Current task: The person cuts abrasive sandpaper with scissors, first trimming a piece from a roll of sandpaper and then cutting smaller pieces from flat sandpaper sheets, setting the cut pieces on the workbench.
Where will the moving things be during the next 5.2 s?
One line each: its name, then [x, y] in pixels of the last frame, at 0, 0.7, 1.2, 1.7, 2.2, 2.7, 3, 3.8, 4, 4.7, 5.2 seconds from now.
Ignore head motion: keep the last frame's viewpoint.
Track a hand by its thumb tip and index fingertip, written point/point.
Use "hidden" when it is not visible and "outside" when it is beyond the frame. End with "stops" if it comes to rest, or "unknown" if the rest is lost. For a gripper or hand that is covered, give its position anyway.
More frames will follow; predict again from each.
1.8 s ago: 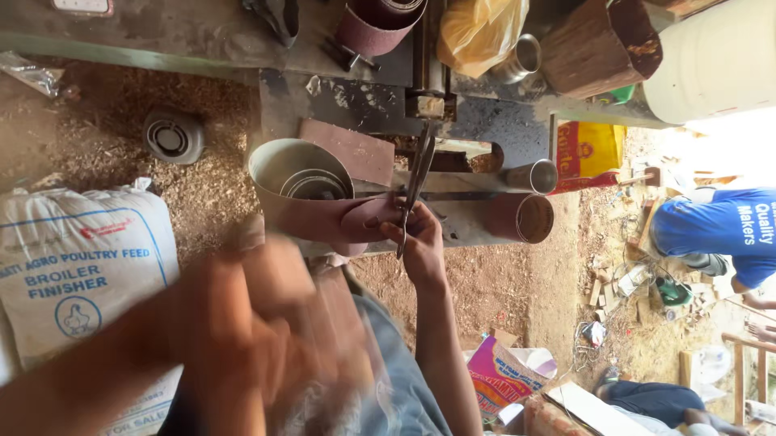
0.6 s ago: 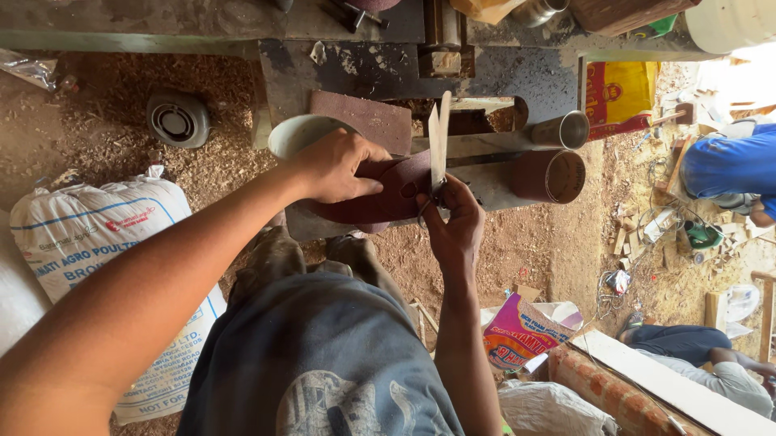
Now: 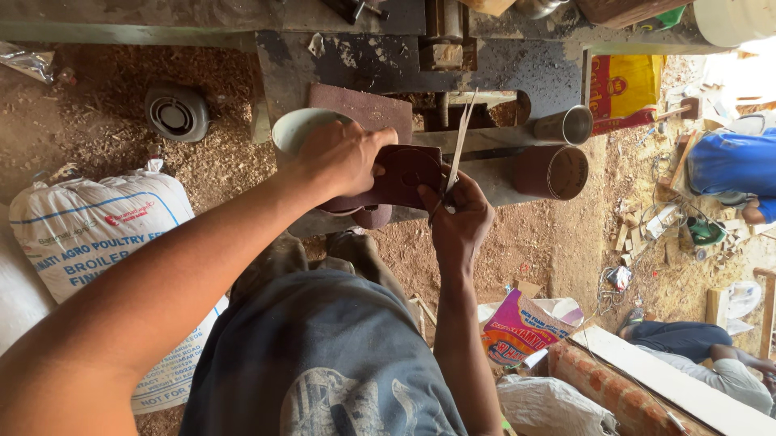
large metal scissors: [452, 176] [455, 268] [401, 232] [397, 218] [397, 215] [396, 221] [392, 224] [458, 191] [498, 202] [458, 173] [479, 188]
loose maroon sandpaper roll: [346, 176] [344, 177] [341, 180] [341, 178] [338, 176] [338, 186] [336, 189] [343, 176] [344, 175] [351, 180] [362, 184]
sandpaper disc with centre hole: [410, 176] [415, 155] [414, 153] [414, 150] [414, 148] [409, 156] [411, 161] [390, 197] [446, 190] [436, 178] [436, 178]
left hand: [364, 169]/[390, 142] [384, 153]/[396, 118] [382, 157]/[400, 125] [383, 155]/[403, 118] [380, 157]/[402, 122] [380, 166]/[396, 132] [379, 167]/[401, 141] [362, 201]/[365, 163] [353, 203]/[351, 157] [363, 200]/[364, 153] [347, 226]/[345, 168]
right hand: [421, 190]/[443, 167] [443, 285]/[434, 272] [391, 261]/[393, 245] [383, 246]/[388, 232] [385, 249]/[389, 235] [377, 245]/[394, 249] [374, 240]/[392, 249] [404, 213]/[419, 215] [452, 216]/[444, 209] [423, 204]/[433, 197] [432, 205]/[451, 209]

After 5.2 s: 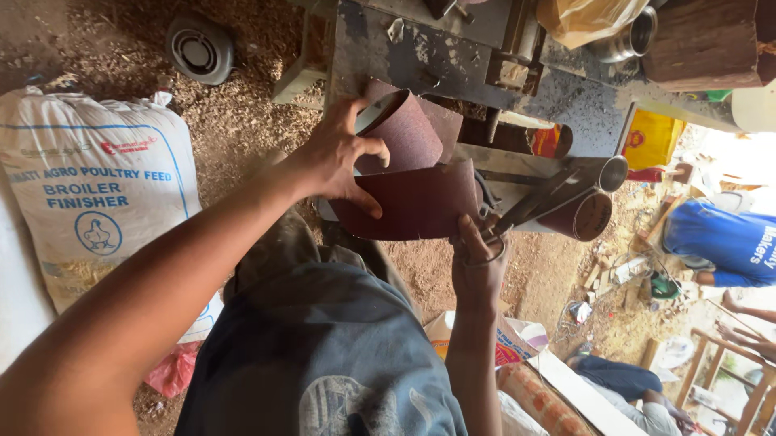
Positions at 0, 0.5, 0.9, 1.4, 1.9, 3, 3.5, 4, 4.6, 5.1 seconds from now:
large metal scissors: [515, 216] [527, 197] [531, 217] [420, 245] [369, 206] [407, 230] [419, 253] [435, 254] [431, 257] [433, 277]
loose maroon sandpaper roll: [400, 182] [395, 184] [362, 191] [299, 165] [279, 184] [336, 209] [342, 235] [357, 245] [353, 251] [353, 252]
left hand: [376, 220]/[385, 160] [385, 193]/[391, 170] [351, 209]/[334, 164] [276, 182]/[297, 146] [271, 192]/[300, 160] [347, 213]/[340, 195] [360, 239]/[365, 216] [384, 254]/[383, 222] [381, 255]/[385, 236] [393, 261]/[390, 216]
right hand: [464, 220]/[482, 229] [485, 192]/[492, 189] [453, 202]/[485, 208] [414, 281]/[404, 253] [380, 264]/[363, 235] [380, 251]/[392, 250] [395, 259]/[413, 270] [409, 279]/[419, 277] [401, 285]/[407, 290] [421, 322]/[420, 300]

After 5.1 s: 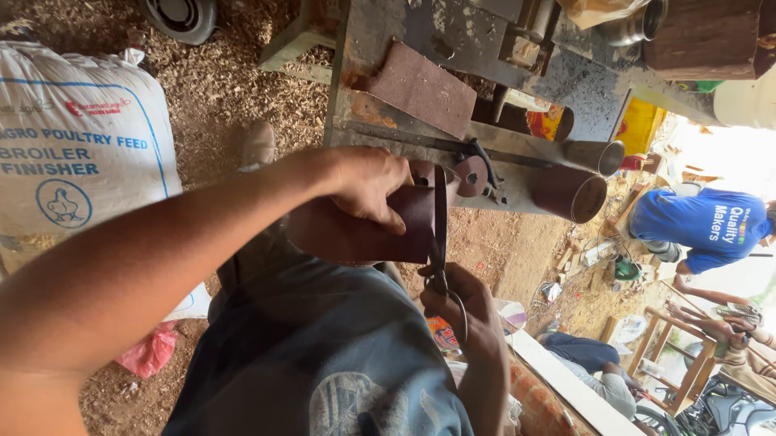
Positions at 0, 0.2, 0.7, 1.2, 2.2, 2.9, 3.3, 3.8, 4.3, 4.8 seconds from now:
large metal scissors: [439, 254] [444, 253] [431, 233] [411, 197] [433, 168] [505, 203] [487, 199] [472, 190] [507, 193] [514, 200]
loose maroon sandpaper roll: [360, 228] [350, 236] [348, 229] [334, 213] [299, 195] [355, 200] [337, 187] [344, 185] [354, 191] [352, 191]
small curled sandpaper piece: hidden [478, 222] [459, 212] [430, 181] [402, 123] stops
left hand: [402, 238]/[398, 192] [395, 242]/[395, 216] [389, 234]/[384, 212] [380, 208]/[367, 171] [343, 204]/[331, 181] [340, 218]/[341, 186] [337, 194]/[307, 178] [347, 189]/[357, 150] [371, 189]/[381, 153] [368, 189]/[370, 152]
right hand: [428, 299]/[425, 277] [418, 278]/[421, 256] [401, 249]/[411, 236] [397, 221]/[394, 209] [403, 178]/[404, 177] [454, 212]/[474, 221] [431, 210]/[438, 215] [429, 193]/[439, 195] [476, 187]/[489, 194] [476, 181]/[493, 185]

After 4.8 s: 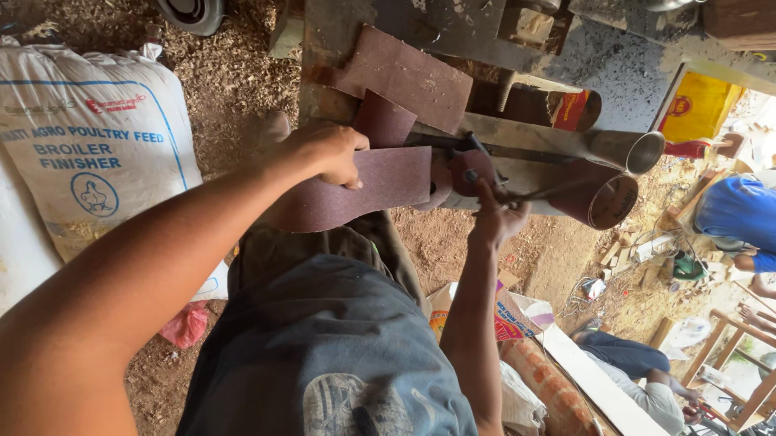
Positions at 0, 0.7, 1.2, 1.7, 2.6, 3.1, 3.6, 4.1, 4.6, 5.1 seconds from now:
large metal scissors: [527, 199] [470, 185] [455, 175] [440, 170] [462, 166] [485, 181] [451, 296] [425, 272] [426, 270] [424, 278]
loose maroon sandpaper roll: [339, 190] [332, 196] [331, 199] [346, 192] [343, 197] [339, 200] [363, 216] [377, 216] [380, 211] [385, 212]
sandpaper disc with centre hole: [472, 173] [416, 177] [411, 174] [416, 175] [421, 183] [421, 172] stops
left hand: [355, 189]/[362, 147] [362, 187]/[366, 147] [372, 190]/[343, 155] [379, 173]/[354, 153] [372, 187]/[341, 168] [374, 200]/[357, 159] [380, 225]/[378, 173] [385, 226]/[394, 183] [387, 217]/[397, 175] [385, 223]/[390, 198]
right hand: [484, 177]/[505, 181] [427, 181]/[450, 185] [414, 175]/[444, 187] [409, 170]/[432, 184] [421, 169]/[448, 171] [455, 190]/[473, 190] [438, 334]/[439, 311] [395, 301]/[417, 278] [395, 295]/[420, 278] [394, 307]/[424, 282]

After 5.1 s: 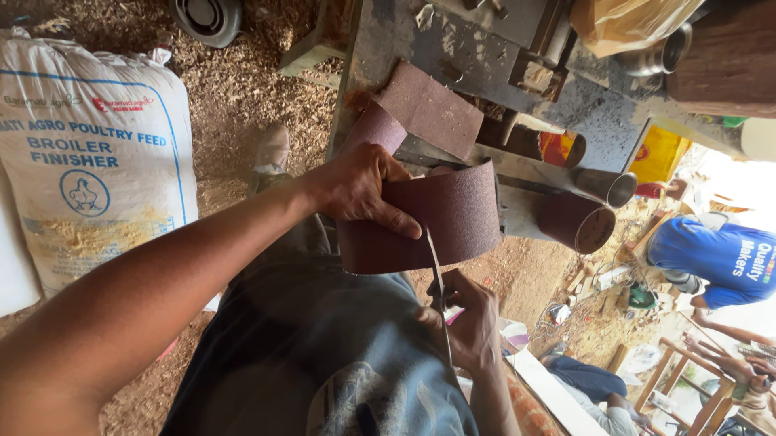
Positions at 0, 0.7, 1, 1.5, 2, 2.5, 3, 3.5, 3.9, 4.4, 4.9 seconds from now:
large metal scissors: [439, 288] [449, 291] [456, 288] [455, 295] [449, 279] [460, 304] [465, 307] [456, 306] [453, 285] [453, 269] [452, 253]
loose maroon sandpaper roll: [410, 226] [415, 229] [415, 233] [414, 234] [396, 244] [420, 241] [424, 250] [418, 254] [411, 254] [409, 244] [402, 244]
left hand: [412, 236]/[413, 214] [423, 243]/[420, 213] [425, 247]/[424, 214] [429, 249]/[426, 210] [426, 258]/[431, 206] [435, 258]/[439, 210] [435, 265]/[437, 228] [428, 276]/[427, 230] [428, 274]/[414, 224] [435, 264]/[418, 216] [438, 267]/[420, 218]
right hand: [416, 313]/[435, 293] [420, 322]/[442, 298] [427, 316]/[444, 301] [420, 316]/[444, 306] [418, 298]/[441, 300] [431, 329]/[445, 313] [429, 320]/[457, 323] [414, 309]/[434, 303] [420, 292]/[438, 307] [418, 282]/[425, 273] [420, 279]/[444, 265]

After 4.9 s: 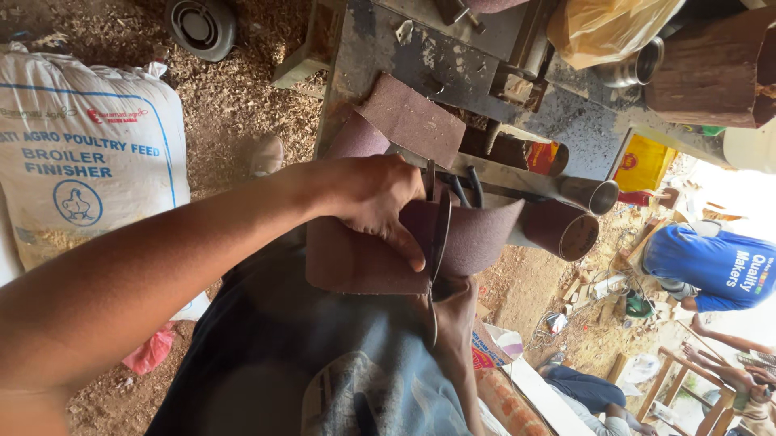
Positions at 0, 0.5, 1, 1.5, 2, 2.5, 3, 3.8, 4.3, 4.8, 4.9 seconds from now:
large metal scissors: [435, 260] [433, 261] [442, 261] [454, 280] [423, 238] [436, 244] [437, 257] [418, 261] [422, 278] [422, 197] [416, 190]
loose maroon sandpaper roll: [382, 251] [379, 252] [399, 242] [412, 252] [397, 222] [387, 234] [389, 243] [381, 240] [394, 237] [409, 170] [404, 158]
left hand: [416, 272]/[401, 226] [428, 269]/[389, 212] [431, 271]/[399, 207] [447, 277]/[421, 230] [396, 222]/[381, 184] [355, 311]/[329, 220] outside outside outside [415, 174]/[422, 122] [413, 162]/[421, 115]
right hand: [403, 286]/[429, 272] [398, 279]/[410, 261] [416, 286]/[417, 261] [429, 304]/[437, 270] [417, 248]/[409, 230] [414, 269]/[419, 256] [416, 273]/[419, 267] [405, 275]/[410, 267] [388, 276]/[393, 268] [397, 209]/[419, 183] [385, 200]/[424, 178]

